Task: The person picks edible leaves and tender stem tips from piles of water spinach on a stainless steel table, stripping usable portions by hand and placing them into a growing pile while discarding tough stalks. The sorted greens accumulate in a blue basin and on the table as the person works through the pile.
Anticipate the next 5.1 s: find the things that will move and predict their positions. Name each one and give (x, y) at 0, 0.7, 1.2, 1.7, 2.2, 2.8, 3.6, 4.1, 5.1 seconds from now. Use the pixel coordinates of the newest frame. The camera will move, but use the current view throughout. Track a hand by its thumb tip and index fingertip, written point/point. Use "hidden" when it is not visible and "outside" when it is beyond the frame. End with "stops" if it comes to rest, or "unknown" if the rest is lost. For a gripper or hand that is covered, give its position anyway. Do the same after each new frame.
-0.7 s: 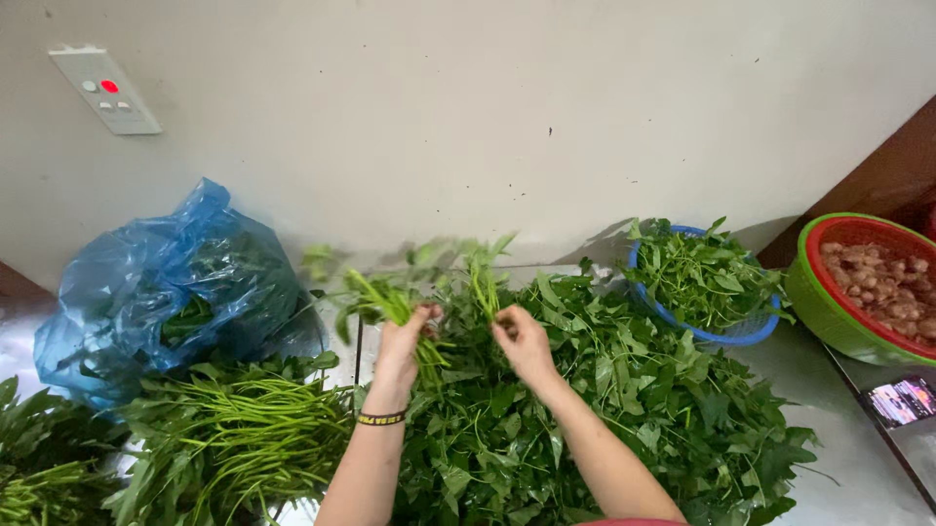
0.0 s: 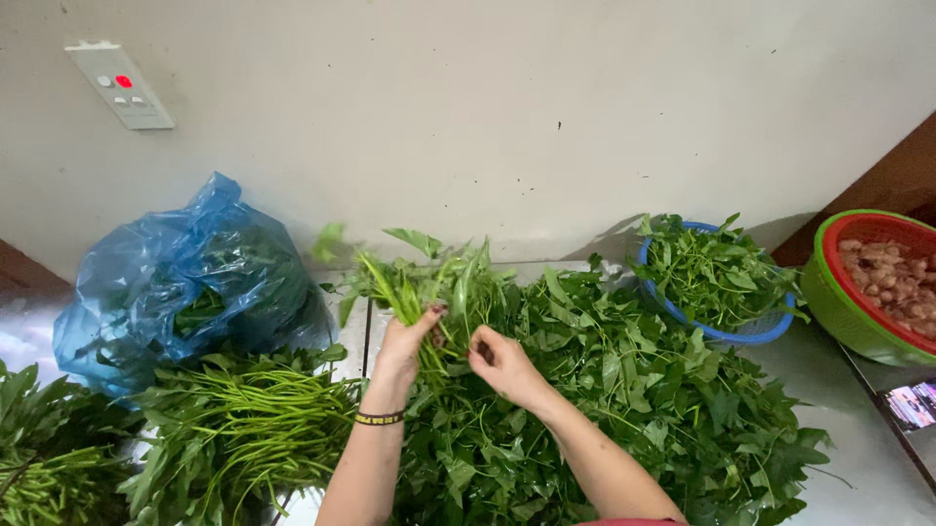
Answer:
bunch of water spinach stalks: (411, 304) (400, 314) (377, 282) (397, 266) (458, 286) (481, 279) (452, 270) (446, 305) (383, 302)
left hand: (434, 311)/(434, 307) (421, 320)/(425, 319) (397, 283)/(404, 290) (421, 271)/(423, 273) (476, 290)/(474, 284) (494, 304)/(497, 304) (471, 278)/(474, 281) (463, 307)/(467, 306) (408, 285)/(399, 269)
right hand: (472, 360)/(479, 357) (462, 378)/(473, 381) (501, 384)/(523, 394) (496, 350)/(500, 352) (514, 321)/(521, 323) (504, 333)/(501, 325) (511, 361)/(510, 352) (490, 328)/(494, 326) (482, 285)/(461, 286)

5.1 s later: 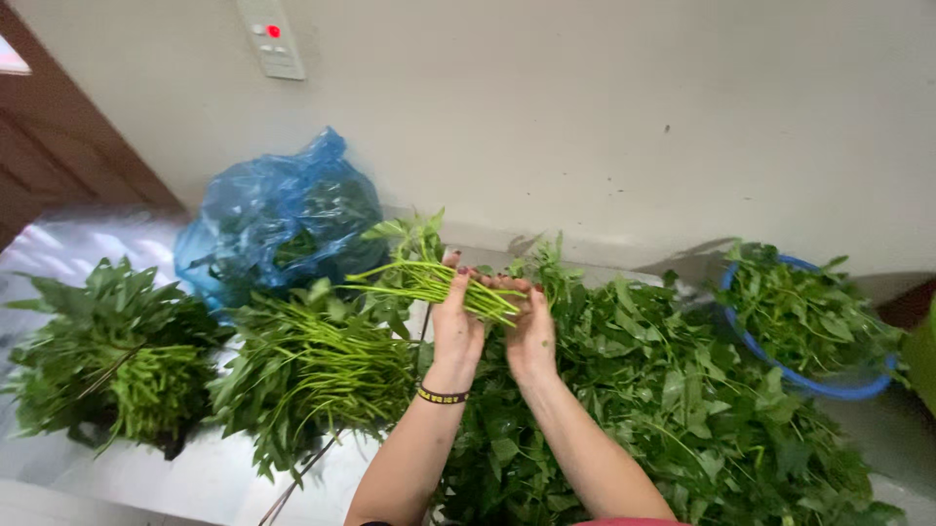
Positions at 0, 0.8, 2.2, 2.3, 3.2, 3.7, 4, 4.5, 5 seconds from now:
bunch of water spinach stalks: (436, 285) (283, 268) (328, 347) (330, 348) hidden hidden hidden hidden hidden
leafy water spinach sprig: hidden hidden hidden hidden (613, 343) (570, 346) (570, 328) (548, 322) (541, 354)
left hand: (464, 274)/(458, 256) (335, 264)/(333, 251) (328, 337)/(324, 308) (331, 338)/(325, 308) (595, 350)/(598, 342) (555, 325)/(560, 332) (558, 333)/(569, 338) (529, 306)/(541, 303) (515, 300)/(523, 304)
right hand: (537, 290)/(516, 287) (348, 311)/(335, 255) (622, 401)/(621, 386) (614, 378)/(617, 371) (621, 374)/(630, 361) (621, 386)/(622, 368) (574, 372)/(577, 347) (578, 353)/(570, 342) (558, 350)/(550, 352)

